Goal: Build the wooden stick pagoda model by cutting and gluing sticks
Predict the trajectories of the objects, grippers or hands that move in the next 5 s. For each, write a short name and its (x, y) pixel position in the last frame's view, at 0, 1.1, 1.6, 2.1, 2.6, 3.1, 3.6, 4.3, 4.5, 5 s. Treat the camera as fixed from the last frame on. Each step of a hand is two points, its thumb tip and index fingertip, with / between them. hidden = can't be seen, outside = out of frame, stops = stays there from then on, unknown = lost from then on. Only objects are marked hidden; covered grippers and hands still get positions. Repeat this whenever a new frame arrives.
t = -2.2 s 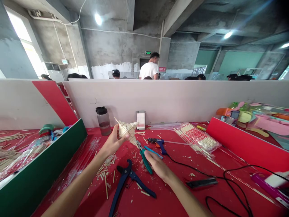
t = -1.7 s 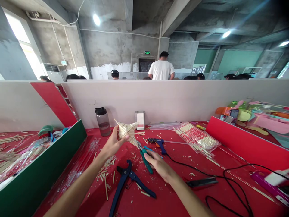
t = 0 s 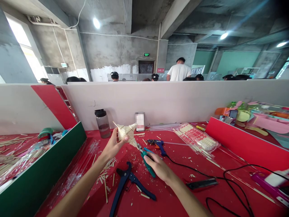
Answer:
right hand: (153, 152)/(150, 156) (152, 152)/(151, 163) (153, 151)/(150, 159) (153, 150)/(151, 159) (152, 150)/(151, 160) (152, 151)/(153, 160) (152, 151)/(152, 161) (153, 151)/(152, 161) (154, 150)/(153, 159) (154, 150)/(151, 159)

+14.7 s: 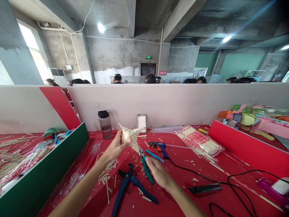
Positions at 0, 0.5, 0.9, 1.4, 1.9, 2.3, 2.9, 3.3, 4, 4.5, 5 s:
green-handled cutting pliers: (144, 163) (145, 165) (148, 157) (145, 161) (145, 162) (145, 162) (146, 161) (148, 157) (145, 162) (145, 163) (147, 159)
right hand: (155, 154)/(153, 164) (155, 154)/(154, 168) (159, 149)/(155, 159) (156, 153)/(153, 162) (156, 153)/(153, 162) (156, 153)/(153, 163) (157, 153)/(154, 164) (159, 151)/(155, 160) (156, 153)/(153, 164) (157, 153)/(153, 167) (158, 151)/(155, 161)

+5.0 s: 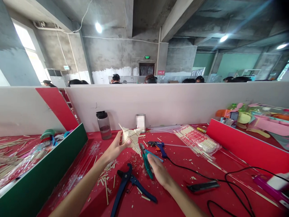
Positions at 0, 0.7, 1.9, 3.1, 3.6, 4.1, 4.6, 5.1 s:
green-handled cutting pliers: (145, 159) (143, 161) (144, 161) (144, 162) (144, 160) (145, 160) (144, 163) (142, 171)
left hand: (140, 138)/(138, 129) (140, 139)/(138, 129) (140, 140)/(138, 130) (140, 141)/(137, 130) (141, 142)/(139, 132) (140, 140)/(138, 130) (136, 134)/(134, 131) (142, 140)/(139, 135)
right hand: (157, 150)/(154, 161) (155, 153)/(151, 162) (154, 154)/(152, 162) (155, 154)/(152, 165) (154, 156)/(151, 161) (155, 154)/(154, 165) (153, 165)/(153, 159) (151, 157)/(154, 143)

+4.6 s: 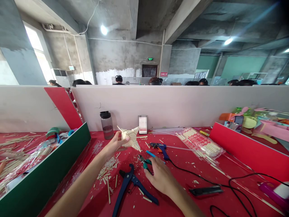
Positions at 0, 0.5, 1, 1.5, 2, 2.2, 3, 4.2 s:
wooden stick pagoda model: (131, 137) (136, 143) (143, 145) (137, 146) (132, 142) (132, 139) (135, 140) (134, 141)
green-handled cutting pliers: (146, 163) (144, 171) stops
left hand: (139, 135)/(137, 131) (145, 141)/(142, 135) (145, 144)/(146, 137) (135, 137)/(139, 137) (139, 140)/(136, 141) (139, 137)/(138, 140) (146, 147)/(143, 144) (120, 156)/(121, 155)
right hand: (155, 166)/(155, 160) (154, 158)/(156, 144) (163, 148)/(161, 142) (155, 142)/(153, 138) (147, 127)/(146, 124) (155, 125)/(155, 125) (154, 141)/(151, 139) (155, 157)/(161, 166)

